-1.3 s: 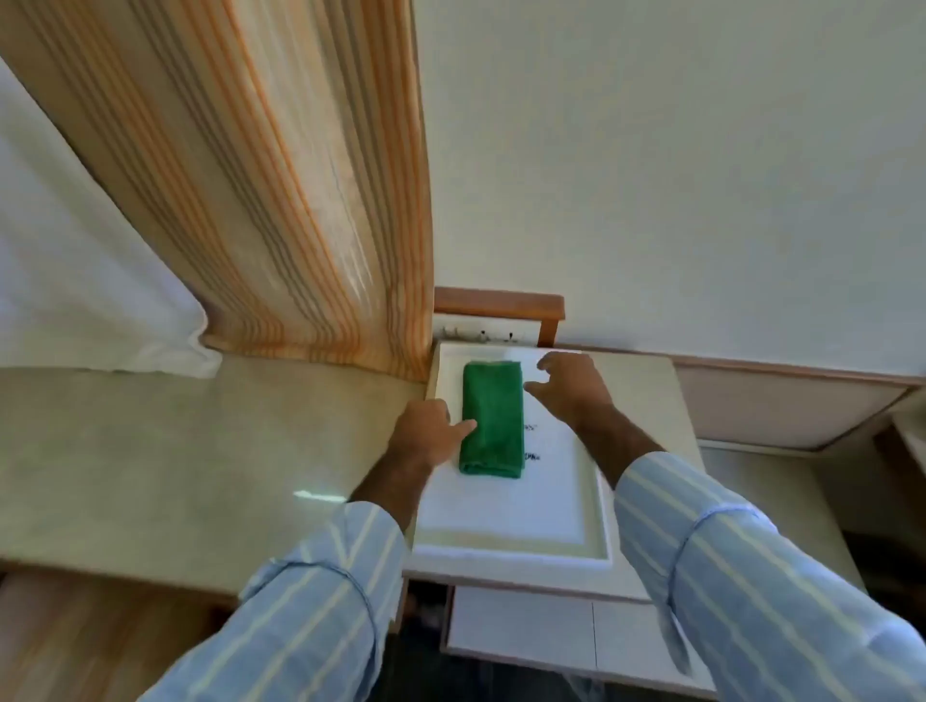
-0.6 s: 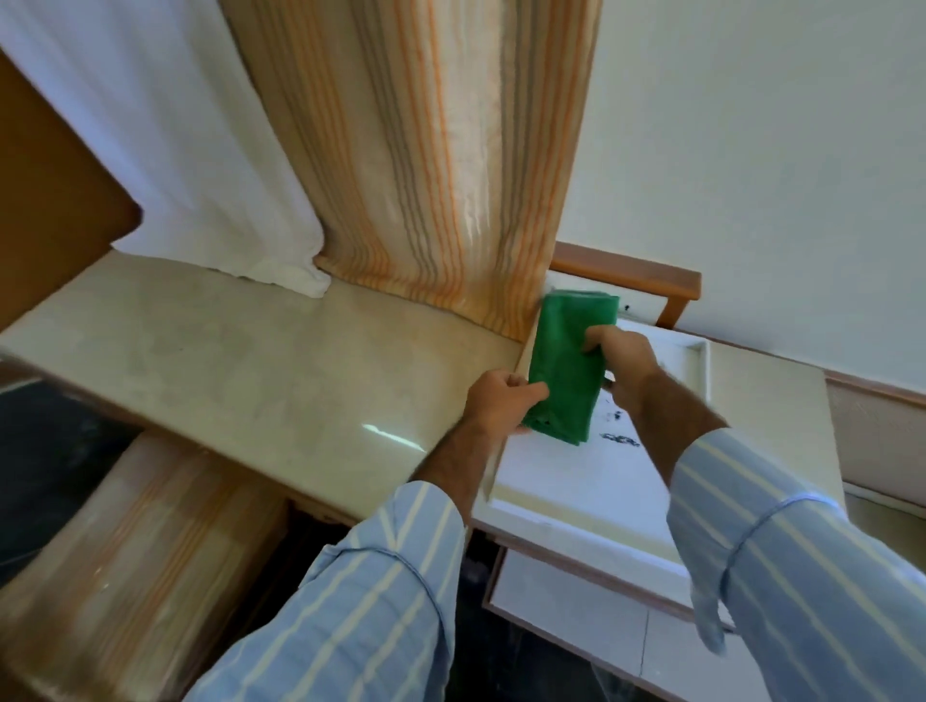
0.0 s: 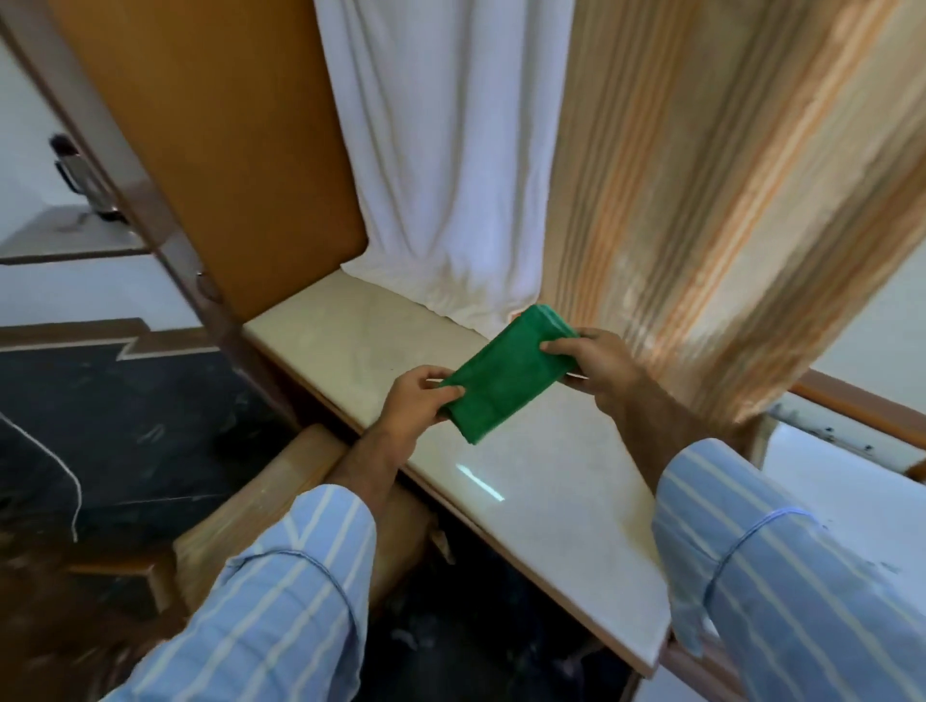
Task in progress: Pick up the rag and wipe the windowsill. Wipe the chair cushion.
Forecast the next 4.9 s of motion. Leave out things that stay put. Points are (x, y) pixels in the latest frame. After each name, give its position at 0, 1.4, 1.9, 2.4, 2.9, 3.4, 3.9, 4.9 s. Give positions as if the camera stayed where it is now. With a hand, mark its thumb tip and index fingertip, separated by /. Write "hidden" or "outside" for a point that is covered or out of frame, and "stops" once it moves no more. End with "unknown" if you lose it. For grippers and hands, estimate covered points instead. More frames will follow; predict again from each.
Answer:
folded green rag: (509, 373) (366, 337) (388, 354) (426, 377) (410, 329) (387, 340) (410, 375) (259, 490)
left hand: (460, 393)/(454, 381) (384, 340)/(358, 330) (404, 363)/(385, 343) (433, 394)/(436, 365) (426, 339)/(412, 318) (405, 348)/(385, 331) (385, 356)/(376, 336) (231, 500)/(221, 505)
right hand: (541, 349)/(549, 340) (476, 369)/(493, 355) (476, 367)/(492, 352) (481, 366)/(492, 353) (482, 365)/(492, 352) (483, 364)/(491, 352) (454, 362)/(460, 366) (288, 483)/(283, 462)

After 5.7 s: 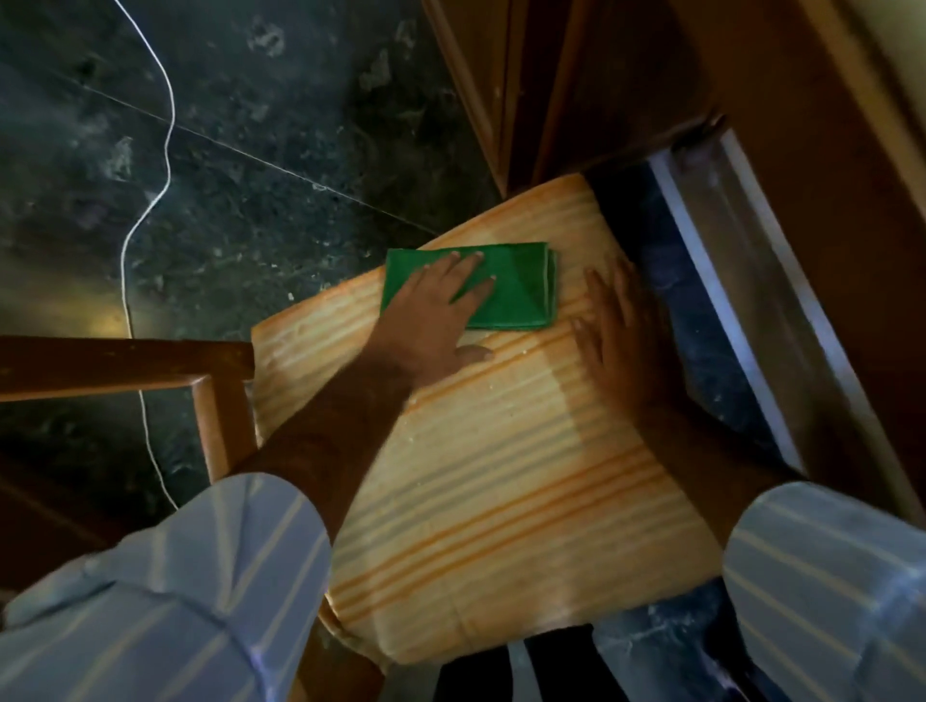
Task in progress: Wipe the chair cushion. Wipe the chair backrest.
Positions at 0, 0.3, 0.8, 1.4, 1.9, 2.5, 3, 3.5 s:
folded green rag: (469, 287) (470, 281) (504, 520) (418, 281) (453, 615) (346, 398) (403, 503) (399, 476)
left hand: (490, 352)/(484, 272) (485, 313)/(493, 260) (526, 564)/(527, 512) (426, 300)/(433, 266) (472, 671)/(476, 601) (355, 434)/(356, 386) (371, 502)/(362, 456) (365, 488)/(334, 504)
right hand: (581, 319)/(596, 272) (580, 324)/(584, 273) (579, 324)/(584, 272) (545, 339)/(539, 291) (547, 341)/(540, 291) (547, 345)/(540, 293) (486, 403)/(475, 376) (445, 457)/(457, 445)

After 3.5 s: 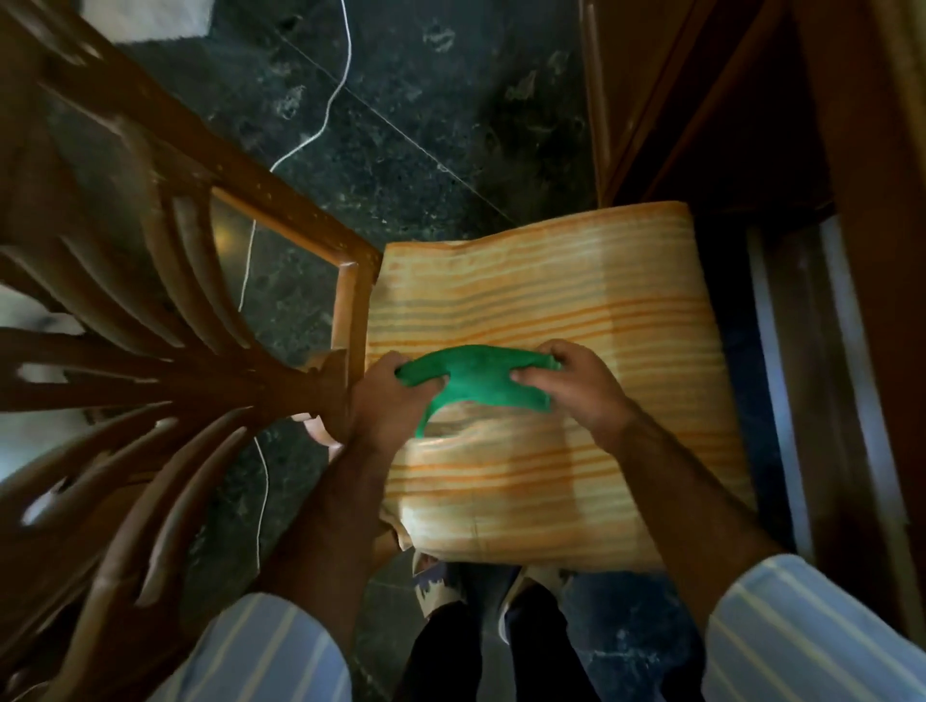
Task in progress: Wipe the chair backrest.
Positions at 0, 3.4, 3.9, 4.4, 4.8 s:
folded green rag: (475, 379) hidden (219, 138) (234, 157) (139, 141)
left hand: (446, 379)/(421, 382) outside outside outside (12, 10)/outside

